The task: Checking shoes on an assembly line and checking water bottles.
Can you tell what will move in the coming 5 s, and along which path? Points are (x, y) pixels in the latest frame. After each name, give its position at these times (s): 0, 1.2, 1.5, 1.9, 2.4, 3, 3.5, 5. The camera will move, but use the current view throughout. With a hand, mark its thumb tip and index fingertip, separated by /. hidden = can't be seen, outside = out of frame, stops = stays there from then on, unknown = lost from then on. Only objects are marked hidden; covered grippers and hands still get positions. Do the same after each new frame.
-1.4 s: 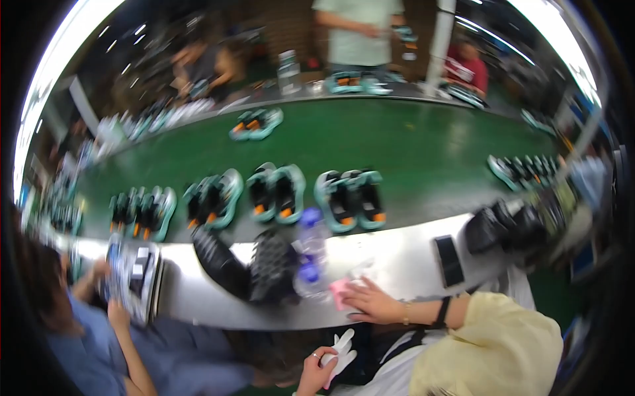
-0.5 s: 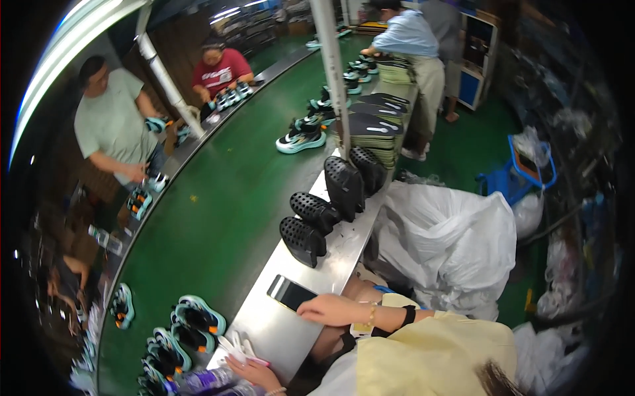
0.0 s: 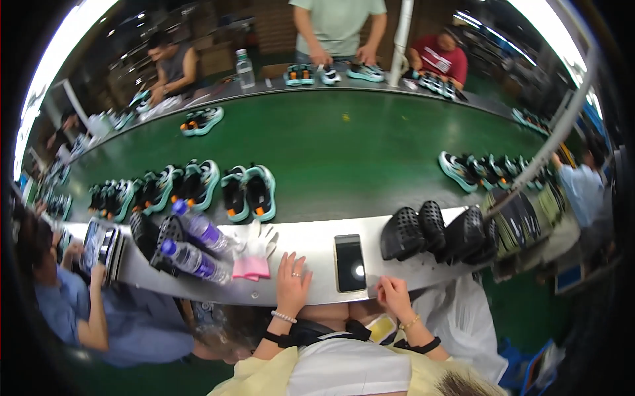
clear water bottle with purple label: (203, 228) (203, 228) (203, 228) (203, 228) (203, 228) (203, 228) (215, 221) (346, 301)
purple bottle cap: (180, 207) (180, 207) (180, 207) (180, 207) (180, 207) (180, 207) (213, 195) hidden
left hand: (305, 271)/(298, 259) (309, 266)/(299, 254) (306, 266)/(296, 254) (309, 268)/(299, 256) (307, 267)/(298, 253) (205, 208)/(177, 199) (227, 201)/(205, 193) (357, 321)/(379, 302)
right hand: (380, 277)/(375, 291) (385, 269)/(376, 269) (379, 269)/(370, 273) (380, 271)/(370, 277) (379, 263)/(370, 272) (375, 269)/(368, 276) (376, 271)/(368, 273) (378, 304)/(378, 283)

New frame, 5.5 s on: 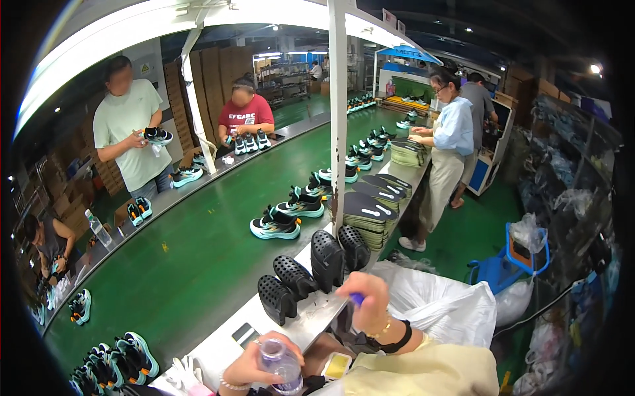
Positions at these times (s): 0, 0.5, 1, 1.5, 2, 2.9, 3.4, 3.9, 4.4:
clear water bottle with purple label: (283, 367) (236, 350) (219, 346) (146, 310) (53, 314) (199, 383) (191, 370) (241, 373) (263, 392)
purple bottle cap: (356, 298) (386, 288) (375, 296) (378, 292) (369, 301) (352, 317) (346, 313) (270, 349) hidden
left hand: (285, 381)/(292, 349) outside outside outside unknown
right hand: (369, 300)/(339, 292) (396, 274)/(378, 286) (382, 281)/(369, 294) (381, 281)/(369, 289) (372, 281)/(361, 290) (353, 306)/(351, 319) (348, 300)/(346, 316) (259, 351)/(264, 346) (243, 365)/(254, 358)

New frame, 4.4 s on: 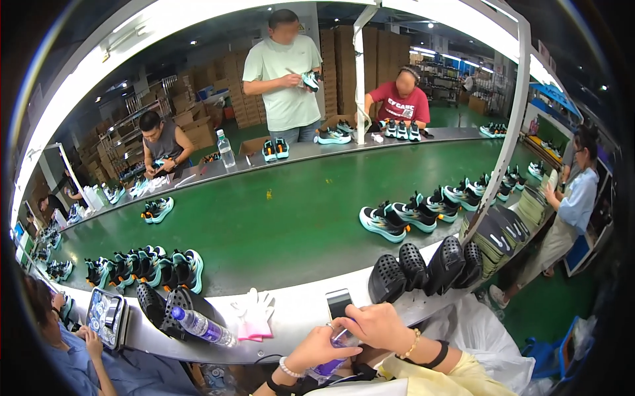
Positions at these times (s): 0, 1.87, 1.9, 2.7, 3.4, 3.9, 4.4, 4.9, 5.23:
clear water bottle with purple label: (334, 354) (371, 324) (368, 322) (208, 299) (207, 304) stops
purple bottle cap: hidden (376, 319) (367, 320) (189, 286) stops
black and mint sneaker: (383, 223) (383, 223) (383, 223) (383, 223) (383, 223) (383, 223) (362, 222) (325, 243) (312, 242)
black and mint sneaker: (415, 214) (415, 214) (415, 214) (415, 214) (415, 214) (392, 227) (387, 226) (354, 243) (332, 245)
black perforated shoe insert: hidden hidden hidden hidden hidden (448, 260) (448, 260) (447, 258) (381, 266)
left hand: (359, 350)/(349, 329) (372, 338)/(360, 305) (370, 335)/(357, 302) (208, 283)/(182, 289) (359, 247)/(353, 230) (389, 234)/(391, 207) (399, 239)/(392, 223) (360, 257)/(346, 247) (351, 257)/(354, 251)
right hand: (343, 322)/(355, 320) (365, 316)/(356, 304) (367, 313)/(359, 297) (401, 311)/(388, 314) (516, 269)/(510, 269) (459, 266)/(470, 257) (450, 263)/(466, 256) (454, 256)/(469, 257) (397, 271)/(412, 261)

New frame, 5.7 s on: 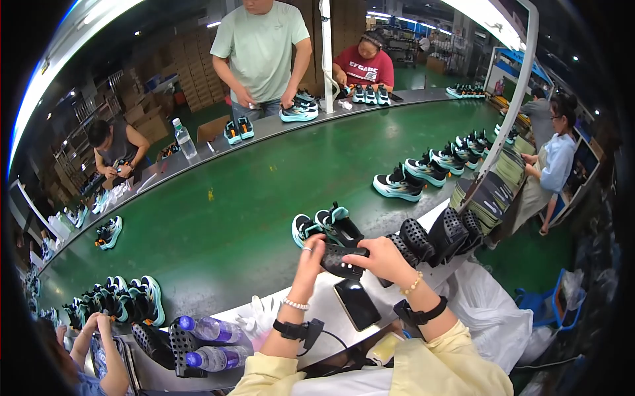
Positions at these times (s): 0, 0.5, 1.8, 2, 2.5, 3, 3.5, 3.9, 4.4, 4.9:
black and mint sneaker: (306, 231) (310, 246) (293, 255) (297, 247) (290, 250) (279, 252) (279, 252) (279, 252) (279, 252) (270, 251)
black and mint sneaker: (340, 226) (340, 226) (340, 226) (340, 226) (340, 226) (325, 240) (309, 238) (299, 243) stops
black perforated shoe insert: (343, 260) (312, 246) hidden hidden hidden hidden hidden hidden hidden hidden
black perforated shoe insert: hidden hidden hidden hidden (468, 224) (492, 211) (332, 236) (296, 238) hidden hidden
left hand: (323, 243)/(319, 235) (301, 225)/(299, 231) (302, 249)/(284, 234) (304, 243)/(283, 228) (288, 248)/(274, 228) (352, 255)/(336, 247) (314, 258)/(312, 249) (309, 262)/(304, 254) (309, 263)/(301, 260) (303, 263)/(298, 255)
right hand: (345, 259)/(365, 258) (308, 239)/(324, 237) (465, 217)/(466, 206) (485, 221)/(488, 218) (470, 232)/(480, 218) (488, 221)/(497, 211) (336, 242)/(349, 232) (297, 242)/(304, 237) (299, 233)/(300, 233) (293, 234)/(294, 233)

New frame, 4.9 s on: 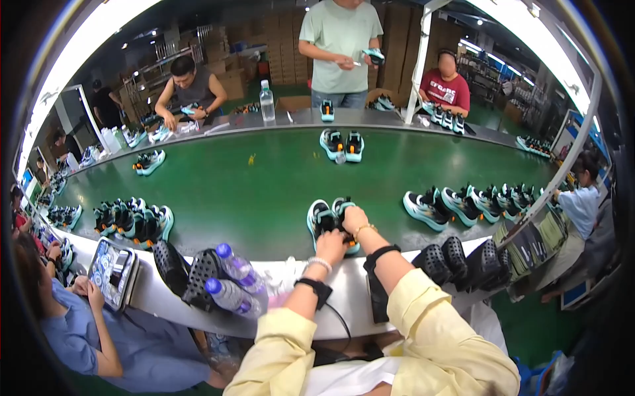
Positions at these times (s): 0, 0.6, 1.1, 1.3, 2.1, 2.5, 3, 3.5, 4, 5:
black and mint sneaker: (320, 222) (321, 240) stops
black and mint sneaker: (346, 222) (346, 237) stops
left hand: (345, 245)/(343, 236) (265, 338)/(271, 332) (323, 336)/(322, 332) (317, 382)/(323, 380) (380, 348)/(381, 343) (302, 383)/(300, 383) (277, 376)/(283, 379) (220, 372)/(234, 368) (376, 371)/(380, 366) (398, 345)/(395, 354)
right hand: (345, 216)/(345, 216) (376, 287)/(371, 288) (391, 312)/(388, 318) (414, 346)/(407, 351) (439, 313)/(431, 312) (417, 361)/(421, 365) (445, 341)/(436, 347) (523, 336)/(517, 339) (429, 321)/(423, 320) (395, 335)/(386, 338)

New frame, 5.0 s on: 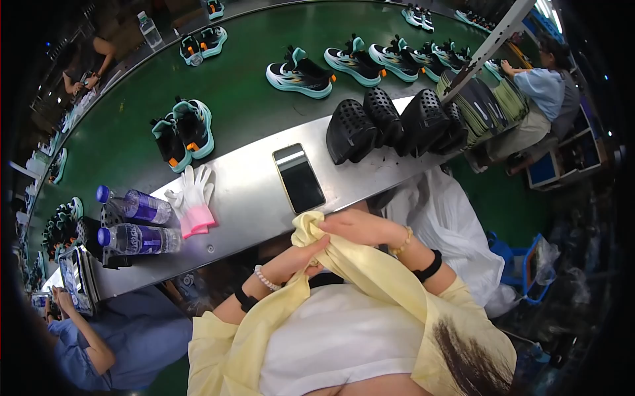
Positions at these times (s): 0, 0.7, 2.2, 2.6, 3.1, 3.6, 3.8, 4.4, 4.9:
black and mint sneaker: (300, 75) (300, 75) (300, 75) (300, 75) (300, 75) (300, 75) (300, 75) (254, 78) (287, 66)
black and mint sneaker: (353, 63) (353, 63) (353, 63) (353, 63) (353, 63) (353, 63) (353, 63) (353, 63) (319, 64)
left hand: (330, 238)/(330, 251) (319, 237)/(332, 244) (275, 281)/(282, 285) (285, 252)/(293, 264) (267, 297)/(269, 300) (295, 269)/(298, 274) (297, 268)/(295, 263) (294, 93)/(278, 78) (320, 87)/(323, 70)
right hand: (318, 226)/(314, 231) (318, 278)/(316, 273) (355, 272)/(358, 277) (342, 245)/(347, 252) (370, 245)/(372, 257) (334, 253)/(336, 263) (326, 252)/(334, 259) (443, 113)/(448, 114) (426, 121)/(444, 129)

